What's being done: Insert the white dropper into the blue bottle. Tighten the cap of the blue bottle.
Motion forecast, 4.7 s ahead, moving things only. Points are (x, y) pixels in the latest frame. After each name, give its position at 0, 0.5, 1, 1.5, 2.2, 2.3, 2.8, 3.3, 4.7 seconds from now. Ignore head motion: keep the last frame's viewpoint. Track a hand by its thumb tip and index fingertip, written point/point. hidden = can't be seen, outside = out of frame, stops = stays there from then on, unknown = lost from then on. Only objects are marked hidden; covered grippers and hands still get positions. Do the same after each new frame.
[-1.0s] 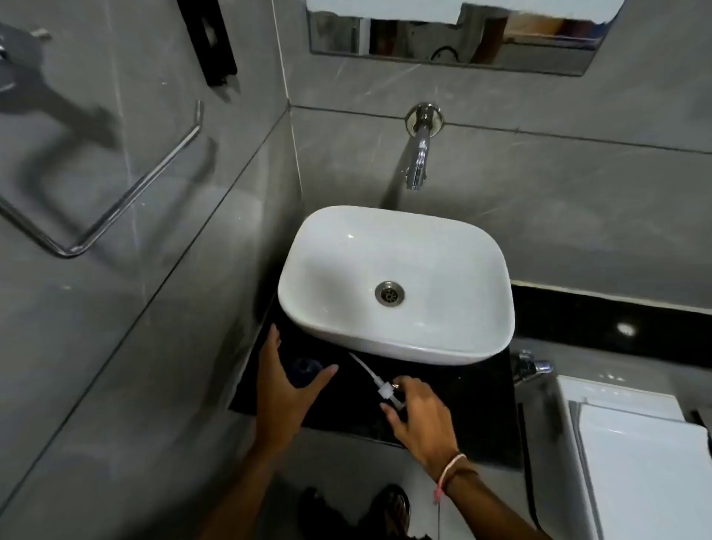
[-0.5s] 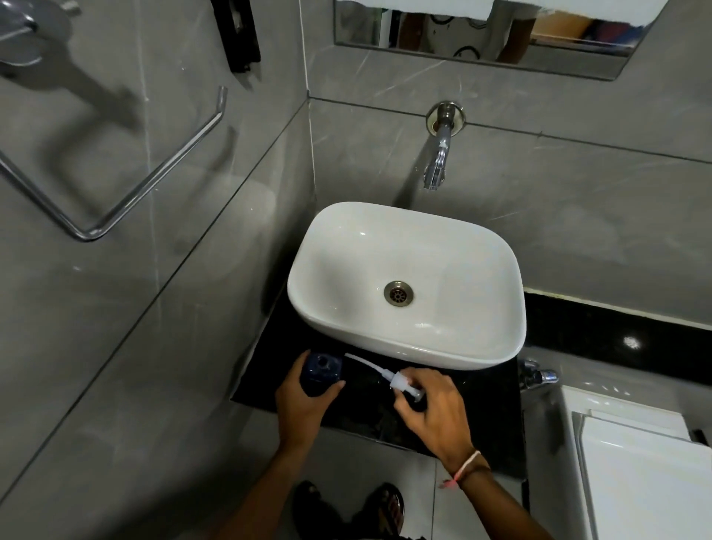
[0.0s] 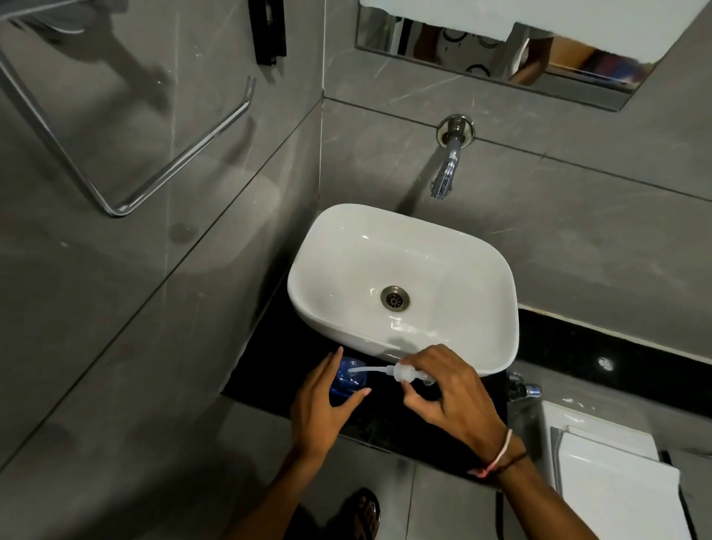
blue bottle: (349, 377) (345, 381) (345, 380) (346, 383) (335, 388) (335, 389) (338, 391) (341, 386) (307, 376)
white dropper pump cap: (404, 373) (352, 364) (352, 362) (353, 363) (340, 362) (341, 364) (342, 370) (344, 369) (310, 359)
left hand: (369, 394)/(341, 351) (362, 389)/(336, 355) (353, 390)/(338, 357) (358, 394)/(340, 361) (347, 395)/(329, 359) (349, 397)/(330, 356) (349, 400)/(328, 363) (354, 394)/(328, 363) (322, 386)/(301, 351)
right hand: (406, 383)/(404, 371) (350, 364)/(347, 345) (348, 389)/(353, 358) (344, 380)/(353, 363) (333, 375)/(330, 355) (331, 377)/(332, 357) (334, 377)/(337, 362) (340, 386)/(336, 345) (327, 370)/(325, 355)

